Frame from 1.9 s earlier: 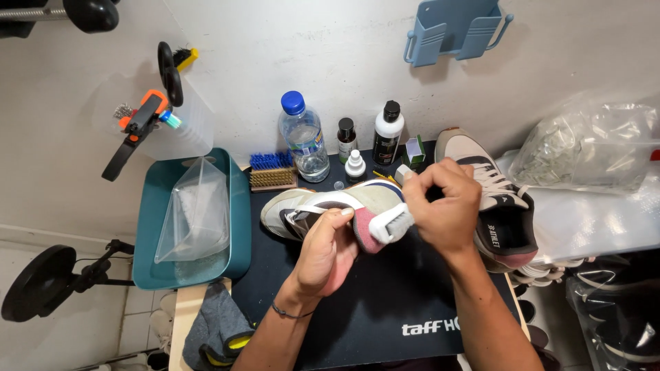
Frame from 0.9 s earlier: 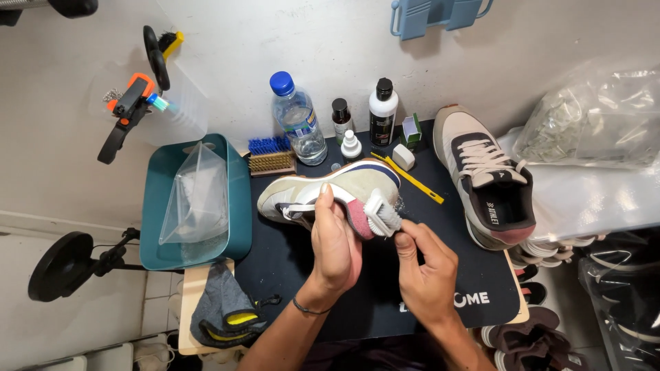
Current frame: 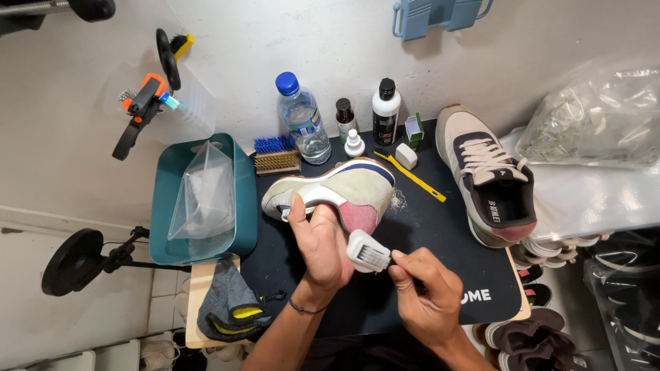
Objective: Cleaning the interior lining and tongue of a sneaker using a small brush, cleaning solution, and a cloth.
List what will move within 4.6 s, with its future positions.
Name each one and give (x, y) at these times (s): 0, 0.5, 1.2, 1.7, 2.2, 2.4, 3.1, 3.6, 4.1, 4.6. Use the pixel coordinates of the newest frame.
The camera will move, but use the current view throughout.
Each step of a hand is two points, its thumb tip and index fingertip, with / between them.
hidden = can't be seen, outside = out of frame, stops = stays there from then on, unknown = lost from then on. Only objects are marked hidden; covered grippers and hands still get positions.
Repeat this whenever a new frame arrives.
beige sneaker with pink heel tab: (330, 191) (331, 193) (336, 197) (340, 197) (340, 201) (340, 196) (330, 183) (318, 182) stops
small white brush with black handle: (370, 254) (359, 261) (388, 234) (378, 261) (378, 257) (407, 220) (368, 207) (372, 200) (379, 211) (367, 233)
left hand: (295, 197)/(356, 165) (295, 204)/(367, 173) (299, 222)/(374, 183) (301, 221)/(377, 184) (305, 223)/(379, 186) (293, 217)/(376, 178) (283, 202)/(346, 157) (261, 201)/(331, 149) (258, 202)/(325, 147) (255, 201)/(323, 147)
right hand: (393, 269)/(395, 259) (384, 278)/(386, 266) (415, 260)/(412, 245) (409, 279)/(405, 265) (405, 273)/(405, 261) (426, 250)/(433, 227) (384, 238)/(384, 223) (388, 231)/(393, 214) (389, 244)/(397, 227) (382, 262)/(389, 245)

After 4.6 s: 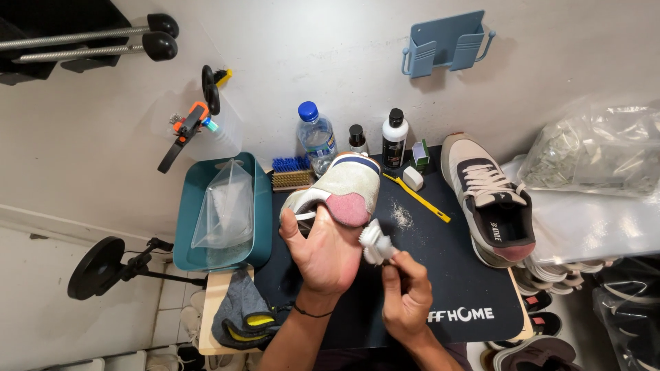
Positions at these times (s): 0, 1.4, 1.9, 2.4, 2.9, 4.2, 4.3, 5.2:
beige sneaker with pink heel tab: (338, 191) (301, 157) (303, 132) (298, 145) (322, 184) (337, 196) (337, 198) (344, 203)
small white brush with black handle: (376, 244) outside outside outside (391, 169) (391, 206) (386, 199) (374, 248)
left hand: (282, 209)/(340, 165) (242, 161)/(312, 119) (234, 132)/(312, 84) (231, 146)/(309, 93) (295, 197)/(332, 157) (332, 205)/(349, 186) (339, 207)/(353, 189) (347, 217)/(356, 202)
right hand: (390, 272)/(397, 256) outside outside outside (415, 198)/(420, 176) (407, 229)/(411, 215) (401, 219)/(402, 209) (398, 263)/(395, 252)

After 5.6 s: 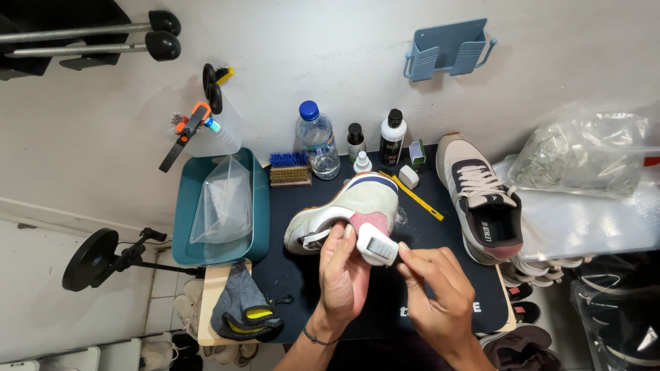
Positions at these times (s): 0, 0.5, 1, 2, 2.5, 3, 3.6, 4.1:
beige sneaker with pink heel tab: (346, 209) (348, 209) (347, 200) (330, 186) (330, 188) (328, 190) (333, 191) (335, 191)
small white brush with black handle: (378, 246) (368, 248) (367, 222) (363, 206) (378, 207) (364, 201) (350, 213) (349, 214)
left hand: (350, 228)/(362, 216) (351, 232)/(363, 226) (307, 228)/(368, 203) (278, 215)/(331, 180) (279, 219)/(332, 183) (278, 220)/(332, 184) (280, 223)/(335, 191) (283, 224)/(343, 194)
right hand: (403, 262)/(400, 250) (404, 265)/(391, 248) (397, 242)/(390, 224) (375, 225)/(377, 212) (389, 228)/(391, 220) (382, 222)/(382, 211) (378, 230)/(374, 216) (379, 231)/(374, 217)

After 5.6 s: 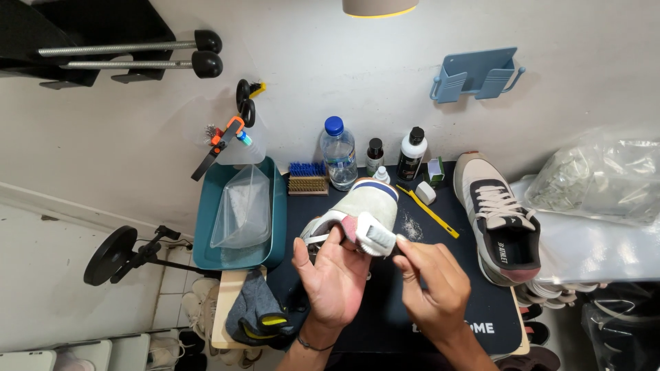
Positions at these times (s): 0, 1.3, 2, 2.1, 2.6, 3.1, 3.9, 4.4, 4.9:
small white brush with black handle: (376, 236) (373, 266) (380, 230) (375, 238) (378, 236) (377, 241) stops
left hand: (296, 238)/(354, 211) (297, 236)/(359, 207) (311, 236)/(371, 208) (311, 237)/(375, 212) (317, 237)/(379, 211) (313, 236)/(377, 212) (304, 241)/(371, 213) (298, 240)/(357, 214) (292, 239)/(356, 206)
right hand: (399, 259)/(400, 241) (388, 280)/(396, 267) (405, 252)/(404, 236) (401, 258)/(399, 243) (400, 258)/(400, 242) (399, 263)/(400, 247) (401, 272)/(402, 259) (400, 267)/(403, 251) (393, 267)/(398, 253)

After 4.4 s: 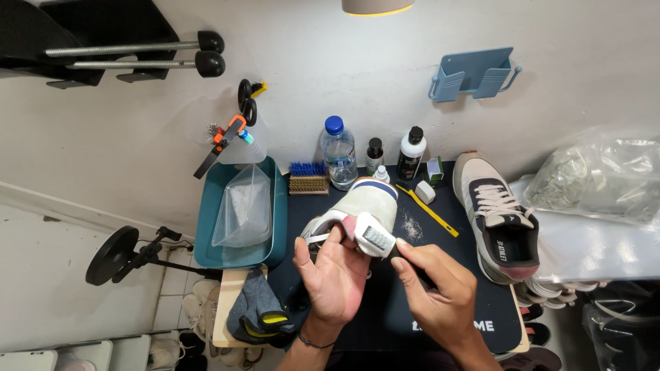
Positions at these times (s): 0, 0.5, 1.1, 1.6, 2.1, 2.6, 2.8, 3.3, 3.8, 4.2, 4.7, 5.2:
beige sneaker with pink heel tab: (355, 208) (354, 208) (353, 212) (354, 215) (361, 218) (363, 219) (362, 222) (366, 220) (368, 221) (366, 220) (364, 220) (362, 217)
small white brush with black handle: (376, 237) (377, 241) (375, 255) (375, 252) (383, 250) (391, 242) (383, 261) (397, 243) (405, 244) (405, 243) (394, 235) (395, 237)
left hand: (297, 237)/(355, 210) (291, 235)/(354, 203) (286, 238)/(350, 207) (285, 243)/(353, 217) (301, 245)/(367, 220) (306, 244)/(369, 213) (305, 247)/(368, 220) (313, 247)/(378, 218) (321, 247)/(383, 222) (320, 248)/(384, 222) (323, 247)/(389, 227) (315, 241)/(384, 213)
right hand: (397, 260)/(400, 245) (391, 262)/(395, 249) (389, 265)/(390, 254) (395, 265)/(396, 253) (407, 264)/(405, 251) (416, 259)/(417, 247) (410, 277)/(407, 260) (420, 262)/(420, 249) (429, 265)/(428, 250) (431, 264)/(431, 250) (422, 251)/(419, 238) (425, 254)/(421, 241)

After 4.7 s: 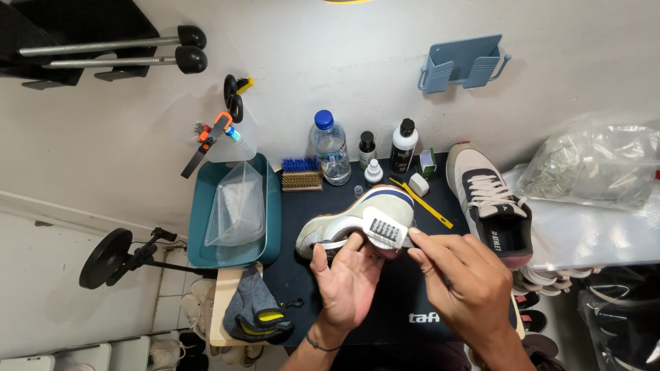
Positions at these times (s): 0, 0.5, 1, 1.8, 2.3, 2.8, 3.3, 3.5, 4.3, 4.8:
beige sneaker with pink heel tab: (357, 215) (355, 212) (354, 211) (344, 207) (340, 208) (345, 207) (346, 208) (344, 207) (365, 226) (358, 221)
small white brush with black handle: (386, 230) (386, 232) (376, 254) (369, 233) (371, 239) (371, 235) (344, 246) (344, 269) (423, 195) (420, 190)
left hand: (316, 243)/(382, 222) (307, 238)/(377, 208) (302, 237)/(371, 213) (279, 239)/(346, 206) (276, 242)/(340, 206) (282, 239)/(347, 205) (286, 240)/(350, 211) (278, 238)/(347, 203) (325, 196)/(369, 210) (335, 203)/(353, 222)
right hand: (415, 246)/(411, 233) (418, 248)/(413, 236) (406, 271)/(404, 256) (390, 253)/(391, 239) (390, 255)/(391, 243) (390, 255)/(391, 241) (369, 266)/(369, 251) (372, 283)/(370, 269) (405, 231)/(405, 204) (409, 223)/(401, 207)

